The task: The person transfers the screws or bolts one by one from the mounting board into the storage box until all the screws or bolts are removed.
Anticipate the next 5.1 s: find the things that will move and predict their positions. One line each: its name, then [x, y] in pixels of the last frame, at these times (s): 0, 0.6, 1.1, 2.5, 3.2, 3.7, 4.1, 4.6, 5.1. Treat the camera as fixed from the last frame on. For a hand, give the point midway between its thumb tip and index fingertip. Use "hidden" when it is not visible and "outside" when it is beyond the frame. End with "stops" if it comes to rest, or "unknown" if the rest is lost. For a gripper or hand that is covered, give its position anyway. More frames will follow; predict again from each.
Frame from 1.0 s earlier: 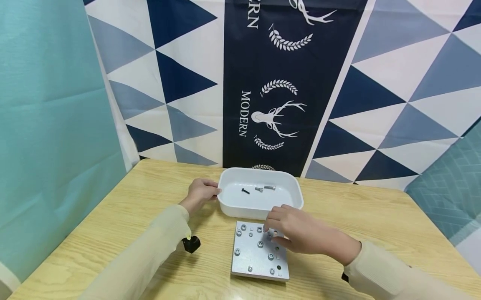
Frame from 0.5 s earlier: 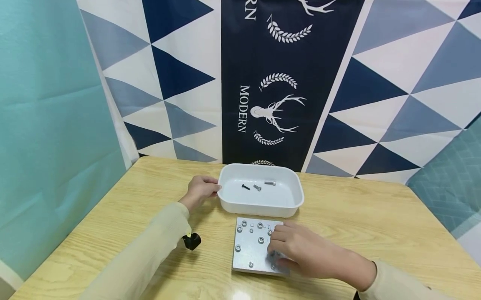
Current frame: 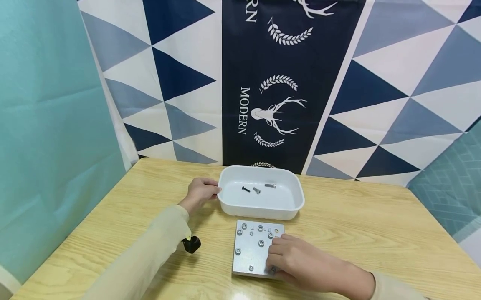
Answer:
small silver bolt: [274, 270] hidden hidden [272, 266] [275, 242] [274, 226] [272, 210] [269, 195] [269, 188]
right hand: [278, 274] [277, 272] [278, 272] [279, 267] [280, 241] [279, 223] [278, 208] [275, 193] [274, 186]

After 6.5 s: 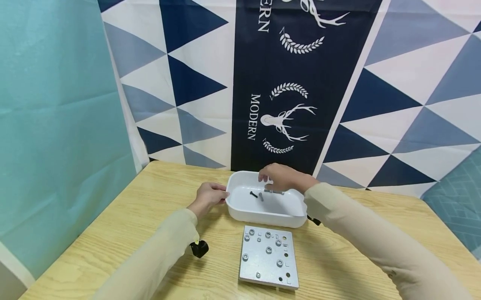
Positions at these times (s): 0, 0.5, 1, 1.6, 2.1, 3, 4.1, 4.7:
small silver bolt: [258, 275] [258, 275] [258, 275] [258, 275] [258, 274] hidden [259, 269] [264, 253]
right hand: [270, 186] [273, 207] [271, 236] [268, 268] [265, 279] [267, 273] [266, 268] [268, 249]

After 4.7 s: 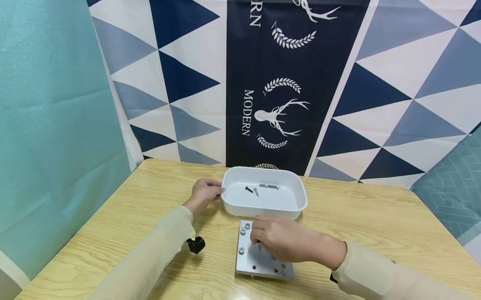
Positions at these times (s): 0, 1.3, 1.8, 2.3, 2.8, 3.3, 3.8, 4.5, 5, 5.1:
small silver bolt: [259, 247] [267, 212] [268, 200] [268, 192] [264, 186] [266, 183] [262, 190] stops
right hand: [263, 243] [275, 210] [276, 198] [274, 190] [270, 184] [271, 180] [273, 186] [273, 213] [272, 229] [271, 230]

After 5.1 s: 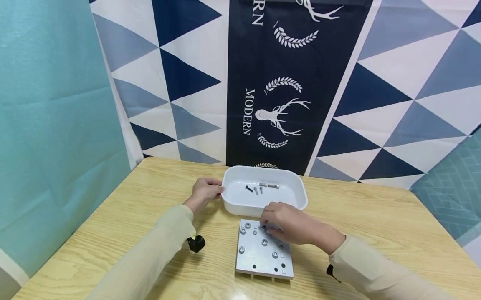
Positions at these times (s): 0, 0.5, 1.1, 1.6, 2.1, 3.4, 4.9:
large silver socket bolt: [264, 227] [264, 227] [263, 227] [264, 227] [264, 225] [262, 208] [261, 182]
right hand: [271, 229] [269, 230] [269, 228] [269, 226] [270, 223] [269, 207] [268, 177]

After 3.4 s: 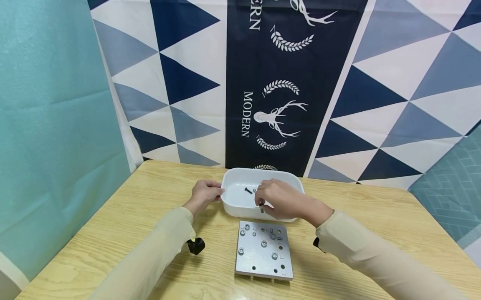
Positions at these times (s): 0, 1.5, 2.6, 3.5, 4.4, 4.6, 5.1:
large silver socket bolt: [262, 208] [260, 183] hidden [264, 189] stops
right hand: [268, 207] [266, 178] [266, 210] [272, 245] stops

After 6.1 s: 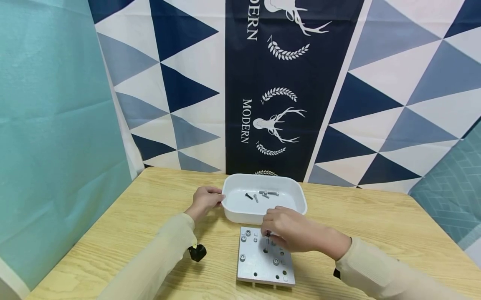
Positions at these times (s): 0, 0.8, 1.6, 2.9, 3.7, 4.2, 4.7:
large silver socket bolt: [269, 238] [274, 208] [275, 193] [262, 182] [263, 198] stops
right hand: [274, 237] [281, 207] [282, 192] [270, 180] [269, 183] [266, 202] [266, 219]

